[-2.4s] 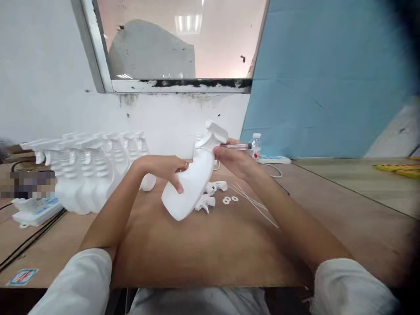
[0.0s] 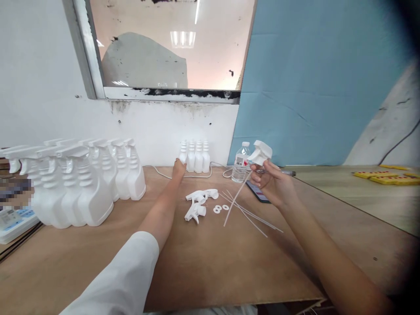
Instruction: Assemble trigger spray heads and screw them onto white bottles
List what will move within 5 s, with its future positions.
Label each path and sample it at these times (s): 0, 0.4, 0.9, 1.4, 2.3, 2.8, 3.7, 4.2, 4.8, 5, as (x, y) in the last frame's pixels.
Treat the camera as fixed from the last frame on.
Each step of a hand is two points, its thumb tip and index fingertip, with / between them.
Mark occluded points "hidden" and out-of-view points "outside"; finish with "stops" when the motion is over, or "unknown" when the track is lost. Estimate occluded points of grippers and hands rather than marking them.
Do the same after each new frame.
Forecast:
white trigger spray head: (261, 152) (249, 157) (237, 167) (232, 178) (209, 194) (206, 205) (197, 208) (200, 213) (198, 207) (196, 205)
thin plastic dip tube: (235, 198) (256, 217) (238, 216) (256, 224) (255, 232) (257, 221) hidden hidden hidden hidden
small gray screwdriver: (283, 173) (278, 186) (271, 200) (270, 198) (238, 192) (248, 184) (233, 205) (236, 214) (231, 212) (230, 207)
left hand: (186, 163)/(180, 160) (186, 168)/(183, 167) (184, 184)/(188, 183) (197, 206)/(202, 204) (211, 204)/(196, 201) (209, 204)/(208, 201) (204, 195)/(200, 204) (209, 199)/(203, 207) (204, 196)/(199, 205) (202, 195)/(199, 203)
right hand: (262, 162)/(263, 166) (255, 164)/(252, 170) (241, 175)/(240, 177) (238, 179)/(246, 184) (220, 193)/(222, 197) (230, 180)/(227, 183) (227, 196)/(220, 209) (216, 206)/(218, 219) (212, 203)/(215, 220) (214, 198)/(214, 214)

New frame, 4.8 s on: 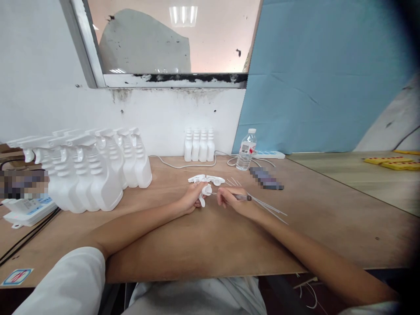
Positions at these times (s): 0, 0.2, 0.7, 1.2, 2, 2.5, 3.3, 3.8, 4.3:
white trigger spray head: (205, 192) (203, 190) (202, 189) (202, 189) (211, 198) (205, 201) stops
small gray screwdriver: (237, 196) (236, 192) (225, 208) (231, 208) (246, 186) (246, 186) (243, 187) (236, 187) (244, 195)
white plastic bottle: (143, 168) (143, 168) (143, 168) (143, 168) (143, 168) (143, 168) (143, 168) (183, 213) (208, 256)
white trigger spray head: (135, 133) (135, 133) (135, 133) (135, 133) (135, 133) (135, 133) (134, 133) (186, 139) (226, 183)
left hand: (210, 183)/(205, 191) (208, 181)/(205, 189) (205, 179)/(203, 188) (206, 178)/(204, 186) (218, 198)/(213, 196) (186, 148)/(187, 144) (136, 132)/(136, 131) (177, 130)/(173, 129) (223, 168)/(215, 169)
right hand: (219, 189)/(221, 204) (220, 184)/(220, 199) (211, 201)/(204, 200) (216, 198)/(206, 196) (235, 174)/(227, 182) (233, 174)/(227, 183) (232, 176)/(225, 184) (222, 183)/(214, 182) (235, 202)/(214, 196)

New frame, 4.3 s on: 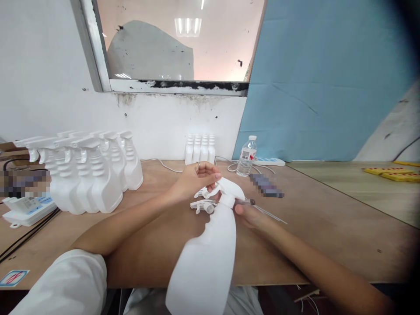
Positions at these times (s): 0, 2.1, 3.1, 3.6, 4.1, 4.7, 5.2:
small gray screwdriver: (244, 202) hidden (279, 171) (277, 172) (274, 173) (277, 191) (277, 192)
white plastic bottle: (207, 262) (197, 213) (172, 154) (180, 151) stops
white trigger spray head: (226, 189) (244, 170) (276, 157) (273, 156) (266, 158) (248, 158) (244, 160)
thin plastic dip tube: hidden hidden (231, 179) (231, 188) (225, 189) (251, 217) (242, 212)
left hand: (223, 174)/(216, 175) (212, 203)/(210, 202) (174, 149)/(167, 147) (180, 161)/(174, 158) (185, 167)/(181, 163) (185, 165)/(179, 160) (183, 164)/(178, 164)
right hand: (235, 209)/(214, 202) (233, 183)/(227, 181) (267, 161)/(265, 160) (264, 163)/(262, 163) (261, 164)/(260, 164) (252, 166)/(254, 172) (249, 169)/(251, 174)

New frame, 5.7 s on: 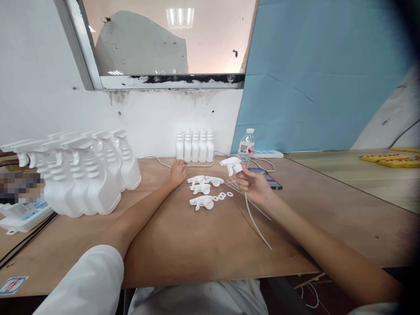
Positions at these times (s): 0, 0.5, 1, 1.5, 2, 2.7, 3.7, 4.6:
small gray screwdriver: (275, 184) (274, 183) (254, 171) (241, 196) (244, 183) (244, 196) (237, 195) (235, 215)
white trigger spray head: (232, 164) (242, 158) (239, 160) (213, 184) (204, 192) (208, 200) hidden (202, 193)
thin plastic dip tube: (252, 217) (260, 206) (259, 211) (261, 222) (264, 233) stops
left hand: (185, 165)/(187, 165) (212, 213)/(216, 210) (221, 221)/(220, 221) (216, 192)/(205, 189) (205, 180)/(208, 192) (214, 186)/(208, 195) unknown
right hand: (239, 168)/(247, 174) (245, 163)/(247, 168) (242, 165)/(240, 160) (222, 192)/(218, 186) (239, 172)/(227, 181) (218, 191)/(225, 202) (216, 189)/(221, 205) (215, 202)/(211, 209)

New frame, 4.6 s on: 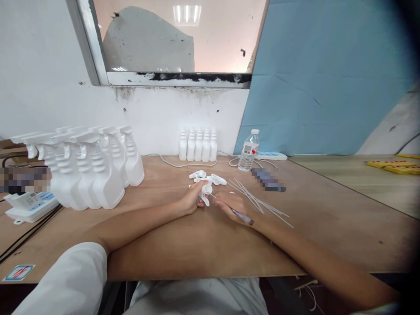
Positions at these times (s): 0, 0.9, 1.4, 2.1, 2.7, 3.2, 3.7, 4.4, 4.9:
small gray screwdriver: (238, 214) (233, 216) (237, 213) (235, 211) (238, 194) (239, 195) (237, 190) (245, 191) hidden
white trigger spray head: (206, 192) (207, 193) (207, 195) (183, 184) (182, 180) stops
white ring washer: hidden (209, 190) (223, 236) (230, 245) (225, 201) stops
white plastic bottle: (134, 166) (134, 166) (134, 166) (134, 166) (134, 166) (134, 166) (155, 174) (222, 258) (205, 209)
white trigger spray head: (125, 131) (125, 131) (125, 131) (125, 131) (125, 131) (138, 130) (153, 129) (223, 183) (237, 164)
left hand: (209, 180)/(207, 189) (211, 180)/(207, 192) (212, 181)/(210, 190) (193, 180)/(184, 180) (187, 163)/(184, 161) (143, 131)/(138, 130) (153, 129)/(152, 120) (226, 178)/(219, 175) (227, 197)/(220, 183)
right hand: (218, 201)/(214, 207) (215, 203)/(206, 200) (219, 200)/(209, 195) (221, 214)/(232, 230) (224, 190)/(235, 201) (224, 189)/(235, 202) (229, 178)/(219, 196) (230, 194)/(219, 193) (234, 171)/(230, 175)

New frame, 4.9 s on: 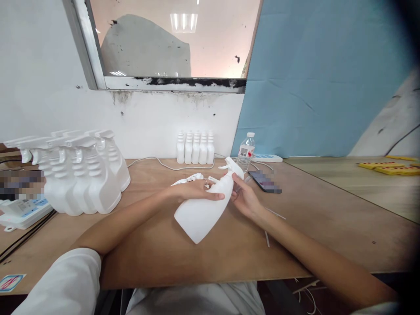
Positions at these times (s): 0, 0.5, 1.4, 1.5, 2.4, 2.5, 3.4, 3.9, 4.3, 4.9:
small gray screwdriver: hidden hidden hidden hidden (239, 194) (241, 194) (251, 189) (247, 191) stops
white plastic bottle: (202, 213) (200, 214) (200, 216) (199, 216) (196, 212) (194, 208) (169, 150) (172, 151) stops
white trigger spray head: (233, 167) (232, 169) (234, 167) (234, 167) (237, 162) (243, 161) (256, 159) (252, 160) stops
left hand: (223, 201)/(217, 186) (218, 206)/(216, 189) (217, 205)/(220, 192) (217, 206)/(221, 192) (209, 198)/(215, 190) (205, 193)/(210, 184) (170, 150)/(163, 144) (172, 165)/(166, 150) (175, 166)/(171, 161) (175, 166)/(175, 163)
right hand: (230, 174)/(227, 178) (229, 176)/(234, 183) (233, 178)/(234, 183) (232, 179)/(235, 183) (237, 174)/(237, 177) (242, 170)/(241, 173) (253, 164)/(254, 168) (250, 166)/(250, 169) (248, 166)/(249, 170) (247, 168)/(249, 170)

